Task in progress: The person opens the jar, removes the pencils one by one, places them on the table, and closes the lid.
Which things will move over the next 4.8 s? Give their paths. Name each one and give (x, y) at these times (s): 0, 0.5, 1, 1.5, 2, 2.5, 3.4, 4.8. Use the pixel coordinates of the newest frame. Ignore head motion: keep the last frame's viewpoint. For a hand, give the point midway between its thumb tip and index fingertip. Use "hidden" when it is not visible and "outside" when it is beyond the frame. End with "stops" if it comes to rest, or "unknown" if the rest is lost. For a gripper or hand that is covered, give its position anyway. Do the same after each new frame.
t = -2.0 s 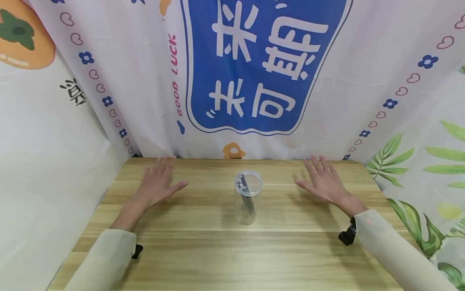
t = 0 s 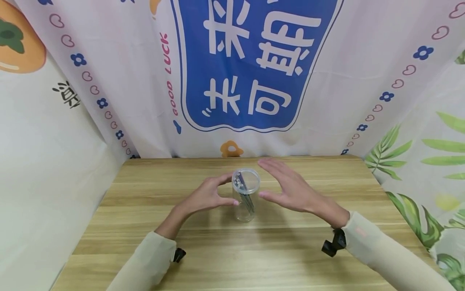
right hand: (251, 178) (245, 180) (242, 182) (243, 182) (243, 181) (243, 181) (245, 183) (246, 179)

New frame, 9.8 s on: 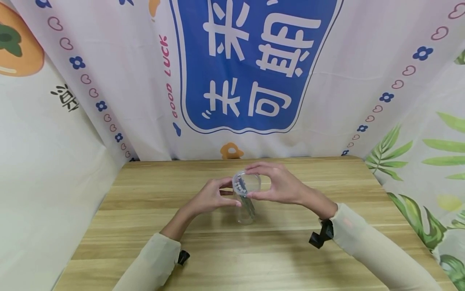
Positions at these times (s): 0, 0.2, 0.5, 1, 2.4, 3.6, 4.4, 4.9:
clear round plastic jar lid: (247, 183) (247, 183) (250, 179) (261, 176) (277, 209) (263, 237) stops
right hand: (240, 186) (240, 184) (243, 182) (256, 179) (271, 212) (257, 239) (259, 230) (266, 208)

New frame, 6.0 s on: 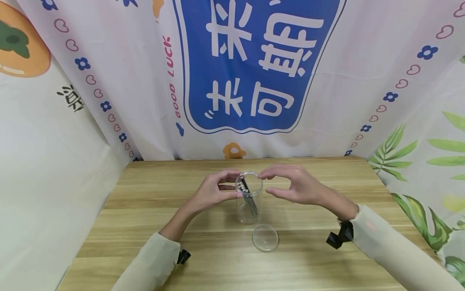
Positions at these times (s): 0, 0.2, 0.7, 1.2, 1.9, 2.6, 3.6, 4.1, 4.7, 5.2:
dark pencil: hidden hidden hidden hidden hidden (252, 200) (254, 192) (256, 182) (259, 172) (263, 165)
right hand: (257, 185) (252, 183) (244, 188) (240, 191) (240, 191) (241, 186) (247, 173) (250, 161) (259, 143) (267, 135)

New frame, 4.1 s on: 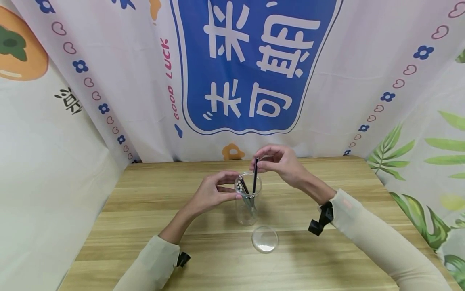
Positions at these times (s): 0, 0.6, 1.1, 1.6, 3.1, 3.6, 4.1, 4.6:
dark pencil: (255, 183) (258, 173) (262, 165) (265, 158) (291, 171) (290, 180) (289, 190) (285, 198)
right hand: (249, 161) (257, 144) (266, 136) (273, 128) (287, 141) (283, 151) (279, 161) (273, 171)

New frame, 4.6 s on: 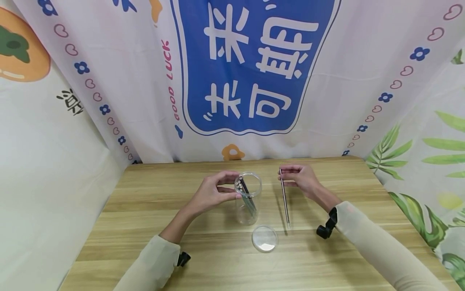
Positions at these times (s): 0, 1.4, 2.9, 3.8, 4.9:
dark pencil: (285, 198) (278, 210) stops
right hand: (273, 172) (267, 184) (264, 189) (266, 180) (260, 170)

